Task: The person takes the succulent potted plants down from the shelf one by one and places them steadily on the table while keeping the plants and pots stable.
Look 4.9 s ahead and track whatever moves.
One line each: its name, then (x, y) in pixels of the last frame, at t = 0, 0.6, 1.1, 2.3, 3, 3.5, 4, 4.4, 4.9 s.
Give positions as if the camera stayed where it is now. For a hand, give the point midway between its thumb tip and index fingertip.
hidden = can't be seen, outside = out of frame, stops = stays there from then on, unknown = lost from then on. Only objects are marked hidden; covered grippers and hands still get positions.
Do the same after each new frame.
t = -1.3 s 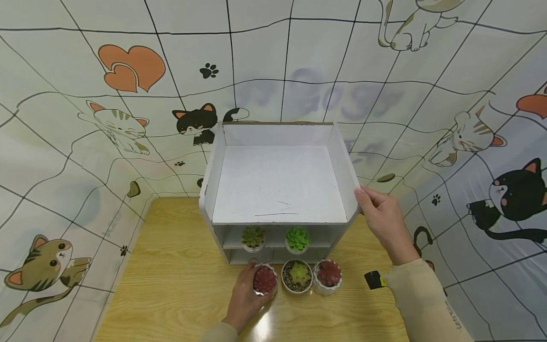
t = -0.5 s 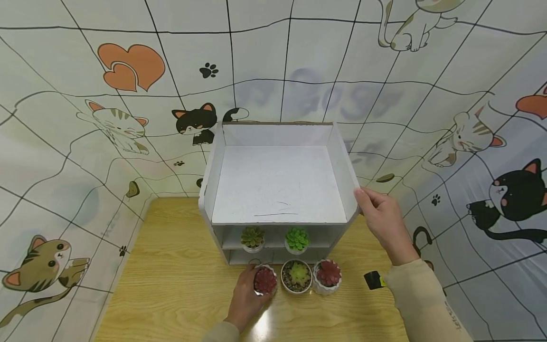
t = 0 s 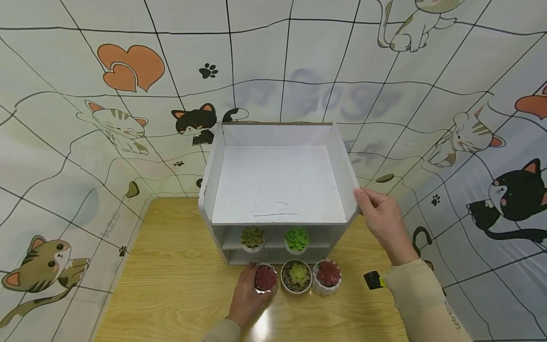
left hand: (271, 279) (270, 277) (270, 274) (267, 276) (262, 273) (258, 270) (255, 266) (251, 258) (249, 249)

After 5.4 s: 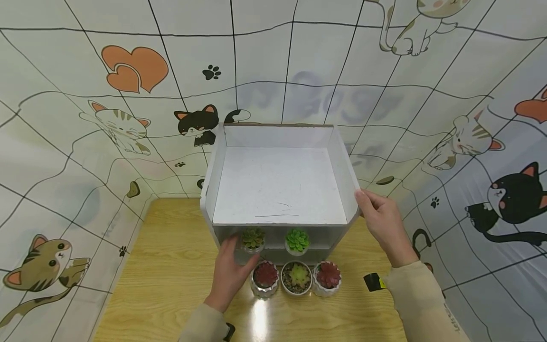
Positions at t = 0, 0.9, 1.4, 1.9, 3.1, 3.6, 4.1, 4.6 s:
olive-green succulent in a small pot: (253, 240) (252, 240) (252, 240) (252, 241) (250, 243) (249, 248) (246, 251) (244, 253)

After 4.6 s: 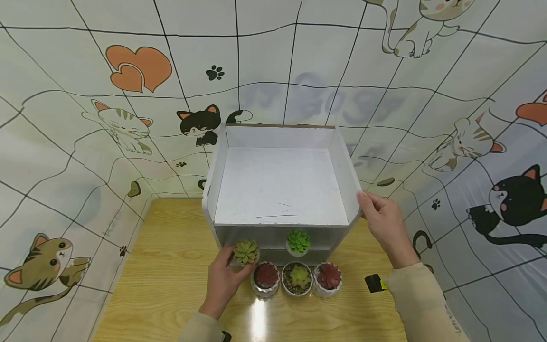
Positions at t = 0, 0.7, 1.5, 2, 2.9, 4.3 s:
olive-green succulent in a small pot: (245, 254) (243, 258) (239, 262) (237, 264) (235, 268) (237, 274)
left hand: (252, 255) (251, 259) (245, 262) (242, 265) (240, 271) (241, 275)

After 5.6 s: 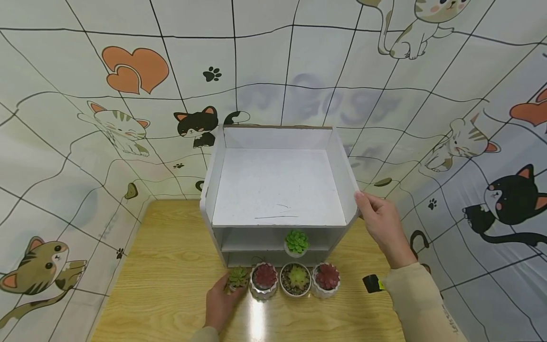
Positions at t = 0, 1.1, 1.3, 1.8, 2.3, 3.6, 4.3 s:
left hand: (241, 280) (241, 283) (239, 283) (238, 282) (234, 276) (215, 225) (209, 198)

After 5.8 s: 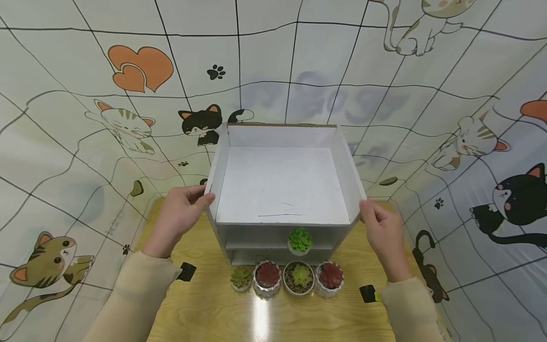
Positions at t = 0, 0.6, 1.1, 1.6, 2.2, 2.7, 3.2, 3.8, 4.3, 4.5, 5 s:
bright green succulent in a white pot: (299, 241) (299, 241) (299, 241) (299, 241) (299, 241) (299, 241) (298, 241) (299, 242) (300, 243) (302, 244) (307, 249)
right hand: (363, 200) (359, 216) (354, 226) (350, 240) (322, 249) (306, 245) (302, 243) (301, 242) (302, 243) (303, 245) (309, 249)

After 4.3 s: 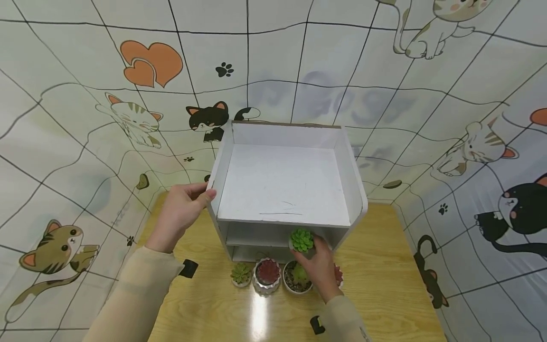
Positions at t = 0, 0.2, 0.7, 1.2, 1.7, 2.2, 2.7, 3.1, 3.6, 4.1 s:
bright green succulent in a white pot: (302, 242) (303, 243) (308, 248) (313, 254) (316, 261) (319, 267) (321, 275) (320, 281) (319, 288) (318, 293)
right hand: (303, 242) (304, 244) (310, 248) (314, 253) (316, 261) (321, 267) (322, 274) (321, 279) (321, 288) (321, 292)

